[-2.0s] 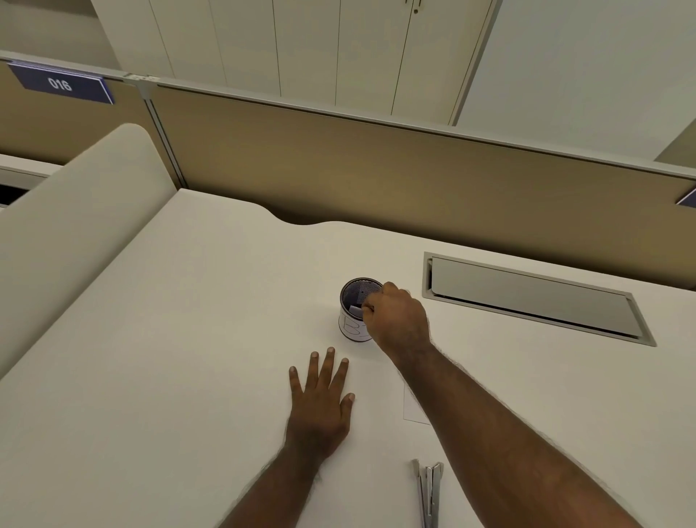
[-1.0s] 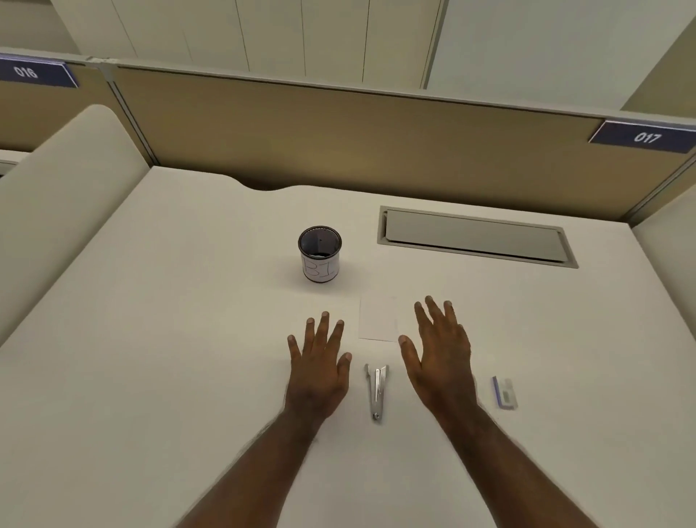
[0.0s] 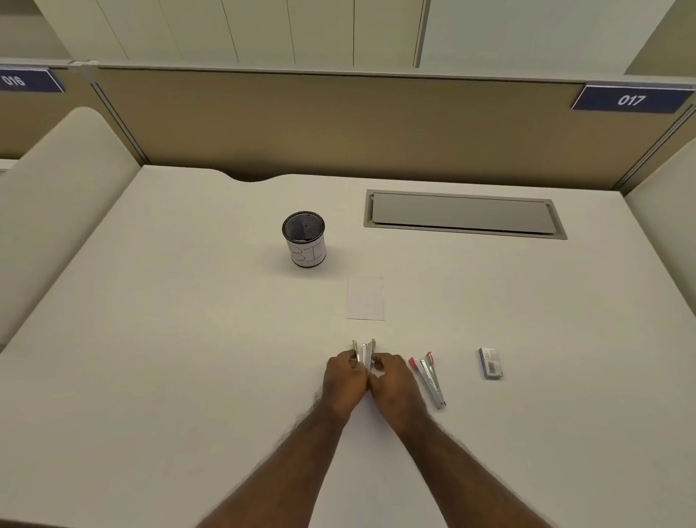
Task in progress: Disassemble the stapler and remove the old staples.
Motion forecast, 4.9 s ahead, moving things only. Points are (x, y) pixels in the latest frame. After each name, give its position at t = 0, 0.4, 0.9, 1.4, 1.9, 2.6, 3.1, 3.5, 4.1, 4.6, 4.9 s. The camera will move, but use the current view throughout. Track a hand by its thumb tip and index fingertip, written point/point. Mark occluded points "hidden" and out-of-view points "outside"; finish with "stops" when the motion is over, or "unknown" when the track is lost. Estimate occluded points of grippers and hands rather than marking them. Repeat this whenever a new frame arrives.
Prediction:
purple and silver stapler: (364, 358) (367, 352) (381, 347) (377, 348) (380, 344) (383, 345) (386, 323) (367, 329) (368, 353) (370, 356) (373, 363)
left hand: (355, 367)/(373, 359) (364, 338)/(362, 333) (378, 331)/(379, 328) (376, 331)/(377, 333) (379, 324)/(382, 326) (369, 322)/(375, 322) (357, 296)/(366, 282) (343, 288)/(356, 281) (364, 300)/(380, 298) (367, 309)/(383, 304) (369, 314)/(383, 310)
right hand: (365, 374)/(367, 359) (367, 353)/(372, 335) (381, 343)/(382, 331) (375, 344)/(381, 334) (379, 334)/(385, 326) (386, 331)/(392, 325) (403, 304)/(421, 284) (366, 369)/(382, 351) (374, 312)/(367, 281) (373, 327)/(367, 314) (376, 339)/(371, 330)

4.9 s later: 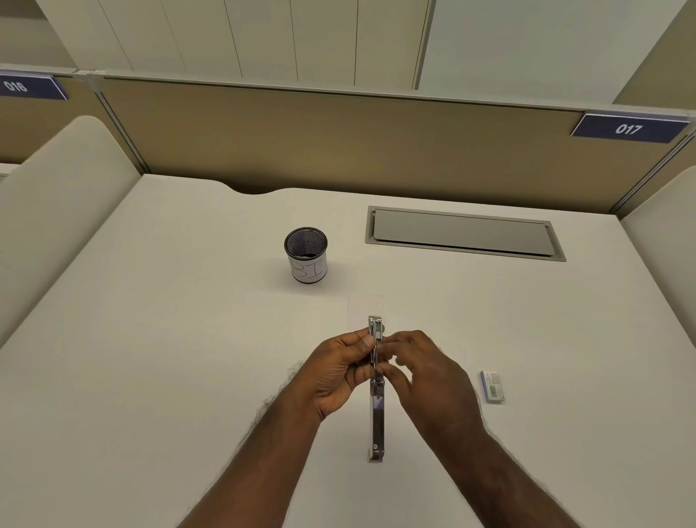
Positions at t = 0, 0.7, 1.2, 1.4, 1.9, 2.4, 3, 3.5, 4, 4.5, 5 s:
purple and silver stapler: (376, 389) (378, 385) (374, 378) (377, 380) (376, 380) (376, 387) (380, 396) (379, 399) (376, 395) (368, 394) (361, 406)
strip of old staples: hidden hidden hidden hidden hidden hidden hidden hidden (386, 364) (391, 369) (381, 387)
left hand: (374, 338)/(387, 333) (379, 336)/(393, 332) (374, 330)/(388, 325) (377, 331)/(393, 329) (372, 330)/(387, 327) (377, 338)/(391, 332) (381, 350)/(396, 346) (383, 354)/(397, 350) (378, 347)/(387, 344) (368, 348)/(373, 347) (360, 364)/(362, 365)
right hand: (381, 364)/(377, 355) (385, 353)/(384, 348) (388, 350)/(377, 351) (391, 342)/(377, 333) (382, 362)/(379, 354) (382, 354)/(379, 346) (387, 360)/(385, 361) (387, 364)/(390, 370) (382, 366)/(388, 370) (391, 373)/(384, 362) (380, 385)/(375, 380)

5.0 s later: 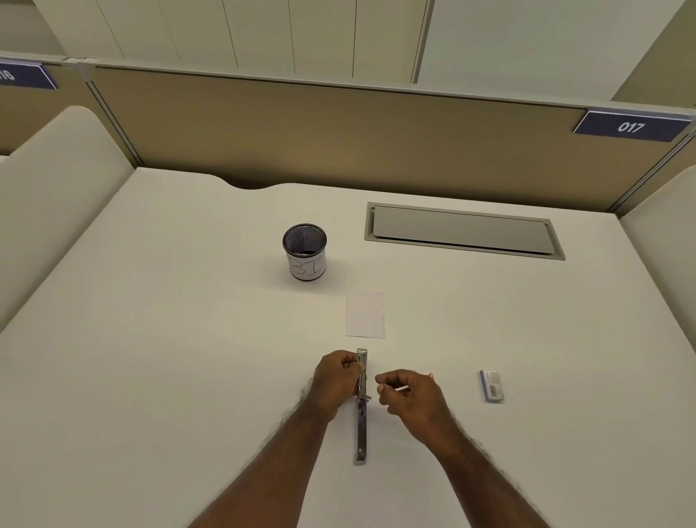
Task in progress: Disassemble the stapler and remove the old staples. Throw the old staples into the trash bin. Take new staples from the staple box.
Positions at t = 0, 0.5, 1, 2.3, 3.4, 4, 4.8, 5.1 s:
purple and silver stapler: (361, 406) (358, 405) (362, 403) (366, 382) stops
small blue and white staple box: (492, 385) (492, 385) (492, 385) (492, 385) (492, 385) (490, 380) (489, 372) (497, 371)
strip of old staples: (382, 388) (383, 390) (382, 383) (309, 250) hidden hidden hidden hidden
left hand: (360, 363)/(362, 364) (358, 362)/(361, 373) (355, 358)/(358, 367) (318, 331)/(308, 302) (322, 334)/(313, 316) (414, 401)/(405, 363) (481, 371)/(481, 347) (495, 364)/(499, 355)
right hand: (381, 385)/(375, 380) (383, 389)/(379, 380) (381, 384)/(381, 377) (312, 253)/(310, 250) (359, 300)/(362, 284) (478, 401)/(493, 371) (486, 378)/(500, 362) (496, 381)/(518, 356)

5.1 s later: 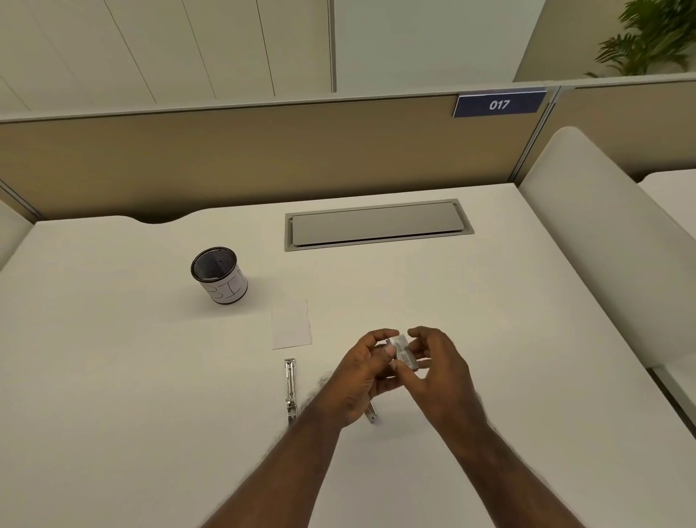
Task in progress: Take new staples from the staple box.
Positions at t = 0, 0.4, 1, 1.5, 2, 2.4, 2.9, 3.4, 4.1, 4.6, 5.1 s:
small blue and white staple box: (403, 352) (393, 344) (388, 338) (386, 339) (387, 346) (388, 345) (390, 347) (389, 344) (384, 329) (384, 328) (389, 330)
strip of new staples: hidden hidden hidden hidden hidden hidden hidden (406, 366) (403, 377) (398, 386) (397, 379)
left hand: (394, 346)/(400, 336) (387, 333)/(392, 328) (376, 327)/(384, 324) (372, 326)/(381, 326) (374, 332)/(386, 335) (375, 330)/(385, 334) (378, 335)/(383, 338) (378, 330)/(384, 334) (393, 345)/(391, 317) (393, 340)/(392, 306) (391, 336)/(397, 307)
right hand: (395, 362)/(408, 334) (401, 365)/(400, 352) (402, 366)/(404, 356) (409, 358)/(403, 353) (403, 366)/(393, 362) (402, 372)/(398, 369) (405, 375)/(411, 373) (406, 369)/(414, 366) (407, 381)/(409, 380) (401, 392)/(403, 393) (402, 380)/(402, 381)

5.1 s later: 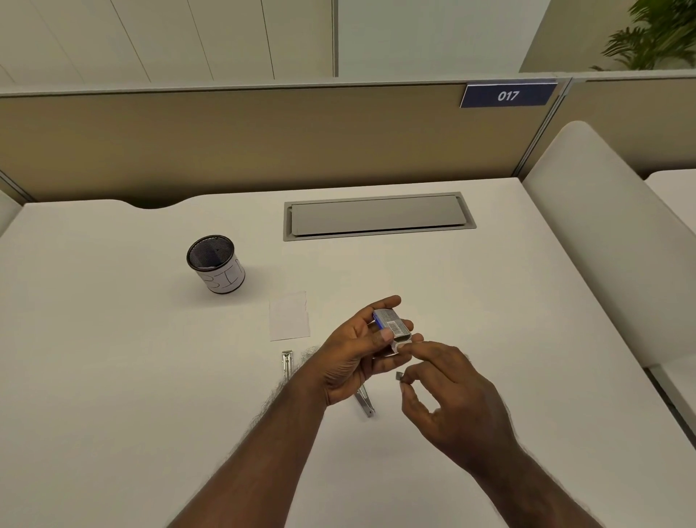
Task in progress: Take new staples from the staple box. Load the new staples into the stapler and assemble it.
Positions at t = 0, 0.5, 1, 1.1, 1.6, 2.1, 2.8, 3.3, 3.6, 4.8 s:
purple and silver stapler: (287, 370) (287, 370) (287, 370) (287, 370) (287, 370) (287, 370) (287, 370) (287, 370) (248, 399) (249, 393)
small blue and white staple box: (391, 327) (392, 330) (393, 332) (393, 330) (391, 333) (406, 353) (414, 357) stops
strip of new staples: (399, 377) (400, 382) (400, 379) (399, 379) (402, 389) (428, 370) (424, 372) (294, 410) (296, 406) (305, 393)
left hand: (394, 332)/(400, 303) (396, 338)/(402, 304) (397, 339)/(404, 308) (396, 337)/(403, 305) (399, 339)/(405, 311) (409, 358)/(405, 342) (403, 332)/(397, 316) (279, 366)/(260, 335) (279, 378)/(286, 385) (297, 372)/(298, 373)
right hand: (405, 378)/(404, 379) (403, 384)/(404, 385) (404, 380)/(406, 379) (402, 380)/(405, 380) (406, 393)/(407, 395) (428, 386)/(429, 379) (422, 385)/(426, 380) (289, 415)/(295, 412) (276, 415)/(277, 410) (310, 390)/(315, 389)

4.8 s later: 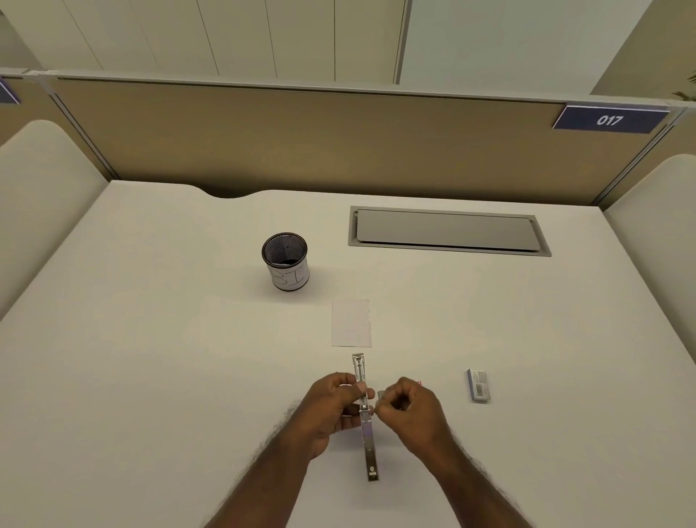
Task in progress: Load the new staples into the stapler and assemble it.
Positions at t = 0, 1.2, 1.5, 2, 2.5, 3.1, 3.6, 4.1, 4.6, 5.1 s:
purple and silver stapler: (365, 415) (376, 404) (378, 406) (379, 403) (386, 412) (390, 416) (381, 405) (389, 402) (395, 403) (375, 376)
strip of new staples: (373, 408) (378, 375) (380, 375) (382, 364) (383, 377) (390, 375) hidden hidden hidden hidden
left hand: (366, 385)/(365, 386) (372, 368)/(384, 359) (376, 368)/(390, 362) (374, 364)/(389, 358) (387, 368)/(400, 367) (390, 375)/(405, 372) (376, 367)/(390, 360) (381, 361)/(394, 361) (387, 362)/(402, 361) (361, 345)/(370, 338)
right hand: (377, 406)/(384, 406) (380, 372)/(374, 372) (381, 375)/(376, 378) (390, 368)/(381, 366) (384, 375)/(371, 373) (390, 377)/(392, 365) (392, 374)/(396, 371) (398, 377)/(395, 374) (398, 360)/(392, 342) (396, 405)/(398, 386)

